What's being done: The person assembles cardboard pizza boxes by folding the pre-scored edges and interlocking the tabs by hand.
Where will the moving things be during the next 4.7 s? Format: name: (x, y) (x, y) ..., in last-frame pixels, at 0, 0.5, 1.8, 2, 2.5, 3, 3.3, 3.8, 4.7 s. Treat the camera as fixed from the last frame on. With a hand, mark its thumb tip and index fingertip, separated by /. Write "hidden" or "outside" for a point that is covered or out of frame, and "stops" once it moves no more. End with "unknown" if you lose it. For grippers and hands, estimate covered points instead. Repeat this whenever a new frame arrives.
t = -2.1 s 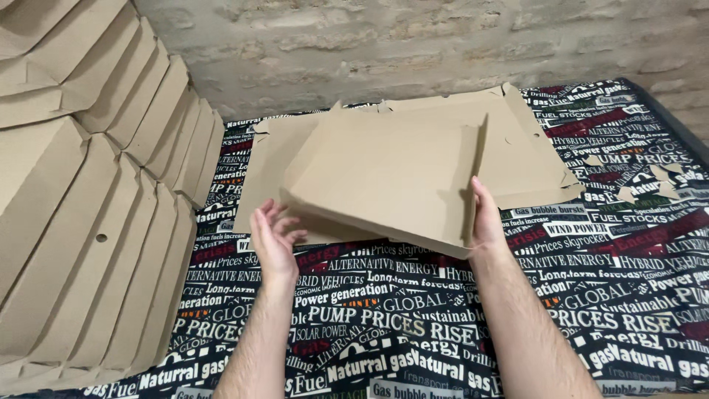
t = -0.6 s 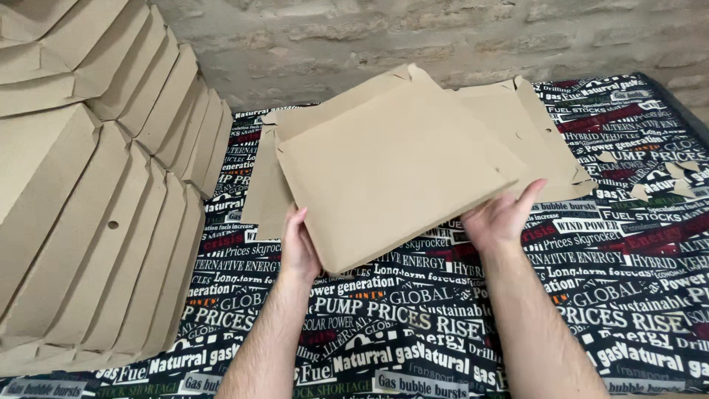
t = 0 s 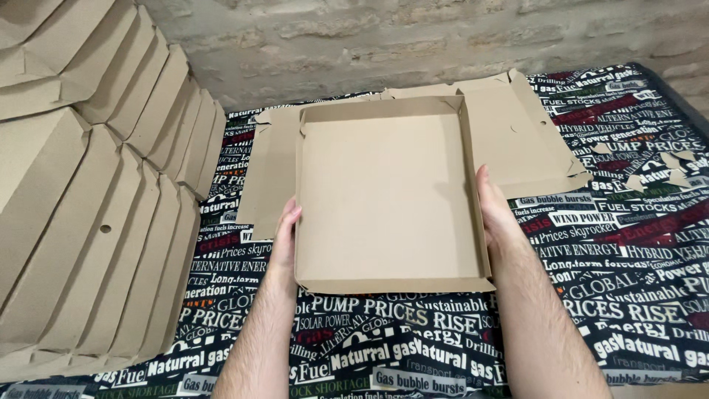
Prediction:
cardboard pizza box base: (388, 196) (401, 173) (382, 203) (384, 207) (396, 177) (377, 168) (362, 166) (394, 153) (401, 148)
left hand: (299, 207)/(298, 195) (278, 198)/(305, 187) (295, 196)/(297, 189) (300, 189)/(299, 192) (288, 197)/(289, 184) (314, 206)/(312, 195) (295, 194)/(278, 196) (380, 248)/(362, 208) (376, 242)/(363, 226)
right hand: (477, 162)/(470, 175) (488, 162)/(487, 168) (498, 159)/(478, 177) (458, 181)/(450, 183) (484, 163)/(480, 170) (454, 178)/(450, 179) (415, 198)/(419, 188) (433, 181)/(437, 180) (422, 187)/(432, 180)

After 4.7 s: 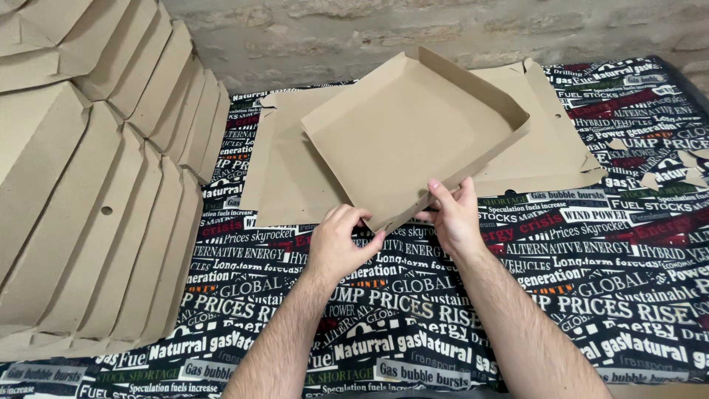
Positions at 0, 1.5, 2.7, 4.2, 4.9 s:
cardboard pizza box base: (412, 139) (352, 141) (351, 179) (329, 186) (325, 184)
cardboard pizza box lid: (543, 144) (543, 144) (543, 144) (491, 132) (492, 133)
left hand: (383, 234)/(369, 217) (306, 202)/(302, 195) (273, 198)/(264, 216) (364, 250)/(359, 246) (360, 247)/(356, 244)
right hand: (432, 180)/(442, 173) (412, 196)/(416, 178) (436, 175)/(436, 167) (469, 197)/(468, 186) (461, 194)/(463, 187)

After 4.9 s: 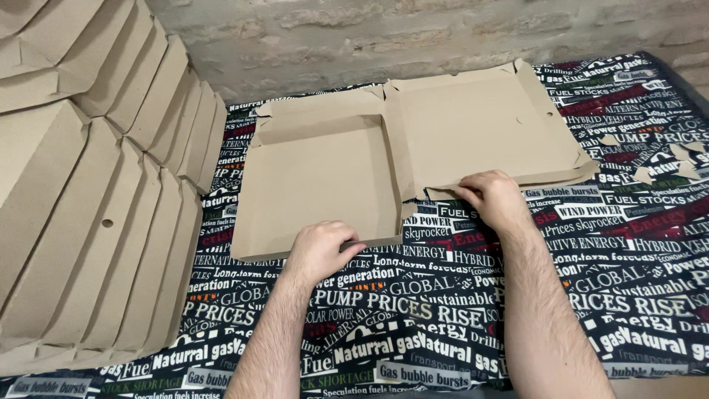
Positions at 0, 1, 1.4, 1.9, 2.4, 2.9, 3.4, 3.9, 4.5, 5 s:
cardboard pizza box lid: (479, 129) (546, 140) (559, 147) (577, 156) (600, 168) (539, 149) (471, 164) (432, 165) (425, 177) (385, 147)
left hand: (358, 248)/(354, 245) (365, 247)/(354, 245) (368, 247)/(356, 243) (471, 239)/(475, 215) (545, 203)/(550, 195) (509, 220)/(515, 216) (341, 210)/(313, 181) (270, 197)/(292, 183) (319, 203)/(320, 192) (309, 212)/(300, 182)
right hand: (456, 192)/(459, 185) (608, 175)/(593, 161) (639, 178)/(614, 183) unknown

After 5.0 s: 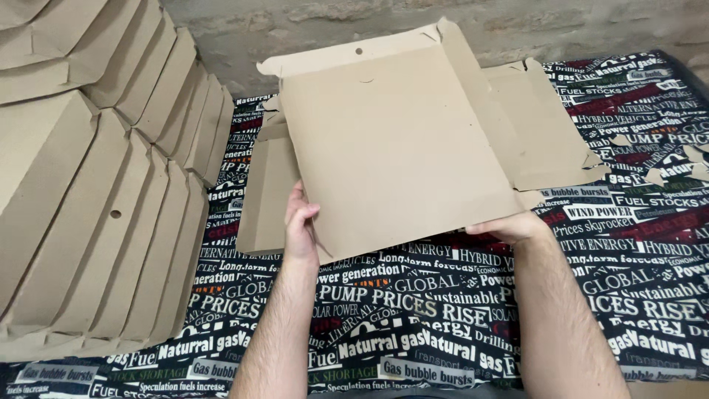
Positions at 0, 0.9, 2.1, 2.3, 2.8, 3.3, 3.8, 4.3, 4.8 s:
cardboard pizza box lid: (393, 144) (377, 143) (418, 141) (444, 126) (444, 126) (444, 129) (443, 125) (438, 129) (411, 195)
left hand: (315, 208)/(306, 177) (323, 192)/(301, 177) (353, 201)/(327, 170) (396, 238)/(374, 190) (386, 224)/(376, 215) (378, 216)/(373, 214) (377, 214)/(373, 211) (367, 213)/(356, 202) (282, 185)/(311, 177)
right hand: (468, 227)/(462, 193) (463, 176)/(467, 167) (485, 164)/(485, 164) (494, 162)/(494, 160) (503, 162)/(501, 160) (504, 162)/(495, 164) (492, 164)/(488, 165) (504, 165)/(503, 162) (521, 152)/(510, 156)

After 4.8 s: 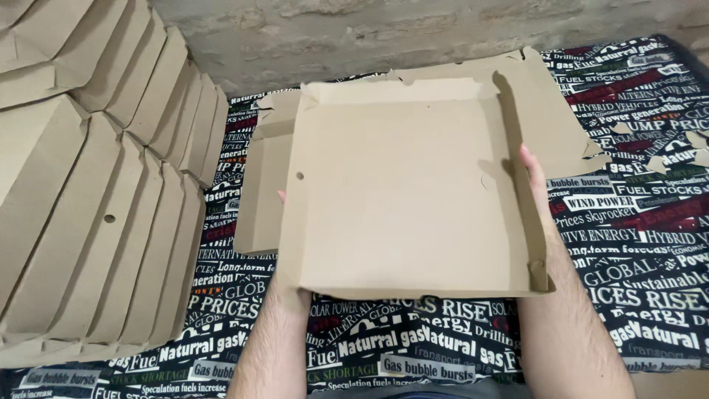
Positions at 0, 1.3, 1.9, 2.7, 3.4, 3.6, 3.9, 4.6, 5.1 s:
cardboard pizza box lid: (408, 191) (419, 133) (442, 119) (451, 106) (411, 184) (413, 184) (420, 160) (395, 137) (427, 121)
left hand: (276, 184)/(306, 175) (362, 205)/(337, 169) (382, 223)/(365, 193) (381, 221)/(357, 186) (290, 188)/(313, 176) (295, 187)/(314, 175) (306, 185)/(319, 174) (344, 194)/(306, 164) (388, 224)/(364, 190)
right hand: (519, 143)/(508, 148) (471, 171)/(468, 157) (481, 170)/(480, 156) (491, 175)/(492, 160) (554, 140)/(494, 123) (558, 145)/(492, 116) (573, 157)/(492, 103) (468, 167)/(464, 159) (480, 160)/(481, 153)

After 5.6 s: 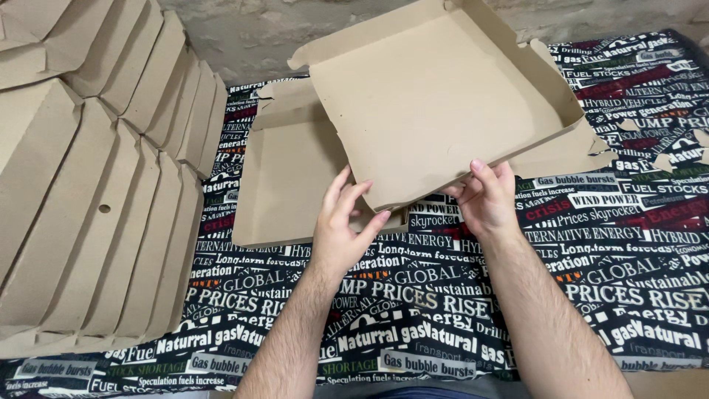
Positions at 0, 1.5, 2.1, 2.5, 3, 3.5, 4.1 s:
cardboard pizza box base: (305, 177) (305, 177) (305, 177) (314, 179) (324, 180) stops
cardboard pizza box lid: (434, 102) (409, 169) (505, 82) (506, 52) (440, 43) (378, 49) (279, 108)
left hand: (388, 215)/(369, 185) (311, 193)/(305, 175) (255, 225)/(214, 196) (274, 250)/(222, 216) (279, 247)/(244, 219) stops
right hand: (473, 161)/(477, 149) (519, 172)/(509, 160) (579, 135)/(573, 132) (562, 72)/(571, 59) (468, 71)/(478, 63) (405, 87)/(413, 56) (307, 126)/(307, 98)

